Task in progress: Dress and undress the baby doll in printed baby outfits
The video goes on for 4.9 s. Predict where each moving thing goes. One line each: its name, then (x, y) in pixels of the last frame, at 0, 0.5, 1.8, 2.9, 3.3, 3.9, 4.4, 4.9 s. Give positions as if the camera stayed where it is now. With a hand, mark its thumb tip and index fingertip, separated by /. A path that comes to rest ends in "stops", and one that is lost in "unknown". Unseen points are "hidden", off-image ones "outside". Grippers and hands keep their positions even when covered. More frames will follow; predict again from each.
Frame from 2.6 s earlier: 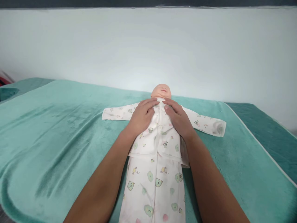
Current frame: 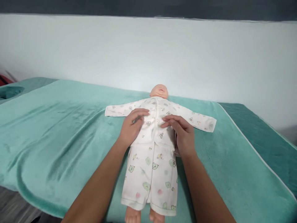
white printed button-up baby shirt: (155, 121) (156, 124) (158, 123) (150, 129) stops
white printed baby pants: (151, 177) (151, 177) (151, 177) (151, 177) (148, 169) (147, 178) (149, 176) (150, 173)
left hand: (142, 118)/(149, 117) (126, 139)/(130, 141) (105, 116)/(109, 109) (105, 121)/(106, 113) stops
right hand: (171, 119)/(165, 119) (175, 154)/(172, 142) (212, 122)/(213, 115) (148, 192)/(145, 187) (143, 195)/(143, 195) outside/(142, 216) (174, 218)/(169, 218) outside

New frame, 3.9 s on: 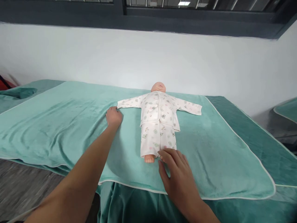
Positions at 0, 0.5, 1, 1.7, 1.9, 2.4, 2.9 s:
right hand: (166, 161)/(158, 155) (177, 156)/(174, 155) (177, 163)/(176, 162) (148, 155)/(147, 153) (149, 152)/(148, 152) (157, 157)/(152, 152) (167, 156)/(166, 149)

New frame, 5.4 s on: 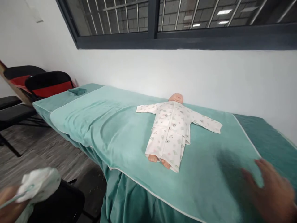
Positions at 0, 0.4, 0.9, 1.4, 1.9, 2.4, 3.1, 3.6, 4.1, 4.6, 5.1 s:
white printed button-up baby shirt: (173, 119) (173, 119) (173, 119) (173, 119) (173, 119) (170, 126) stops
crumpled white baby outfit with teal print: hidden (128, 137) (218, 130) (233, 156) (235, 171) stops

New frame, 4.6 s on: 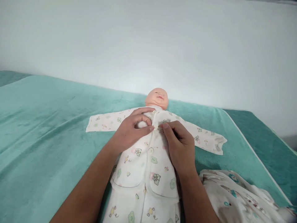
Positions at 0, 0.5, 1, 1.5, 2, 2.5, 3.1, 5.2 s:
white printed button-up baby shirt: (148, 152) (148, 152) (149, 151) (149, 152) (149, 151) (148, 152) (149, 153) (153, 143)
left hand: (153, 126)/(150, 130) (151, 128)/(150, 129) (153, 128)/(154, 130) (152, 124)/(153, 125) (155, 127)/(158, 124) (154, 129)/(150, 131) (148, 149)/(150, 151) unknown
right hand: (164, 125)/(159, 129) (160, 128)/(156, 132) (159, 128)/(156, 133) (162, 126)/(159, 129) (162, 126)/(159, 131) (165, 124)/(163, 135) (155, 133)/(156, 150) (163, 131)/(169, 142)

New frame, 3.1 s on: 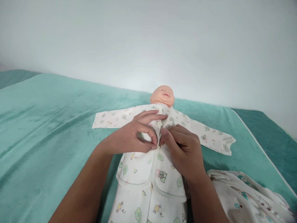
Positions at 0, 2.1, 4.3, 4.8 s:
right hand: (162, 130)/(163, 148) (170, 129)/(177, 140) (173, 125)/(176, 143) (172, 125)/(176, 143)

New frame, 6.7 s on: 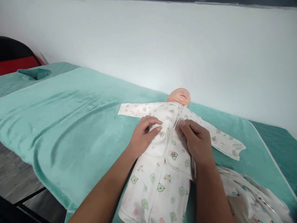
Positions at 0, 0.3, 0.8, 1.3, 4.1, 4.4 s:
left hand: (161, 128)/(162, 125) (167, 142)/(165, 135) (164, 135)/(160, 135) (162, 132)/(160, 134) unknown
right hand: (181, 121)/(180, 133) (174, 124)/(175, 134) (177, 123)/(184, 135) (177, 122)/(182, 137) (204, 203)/(197, 194) (201, 200)/(195, 192)

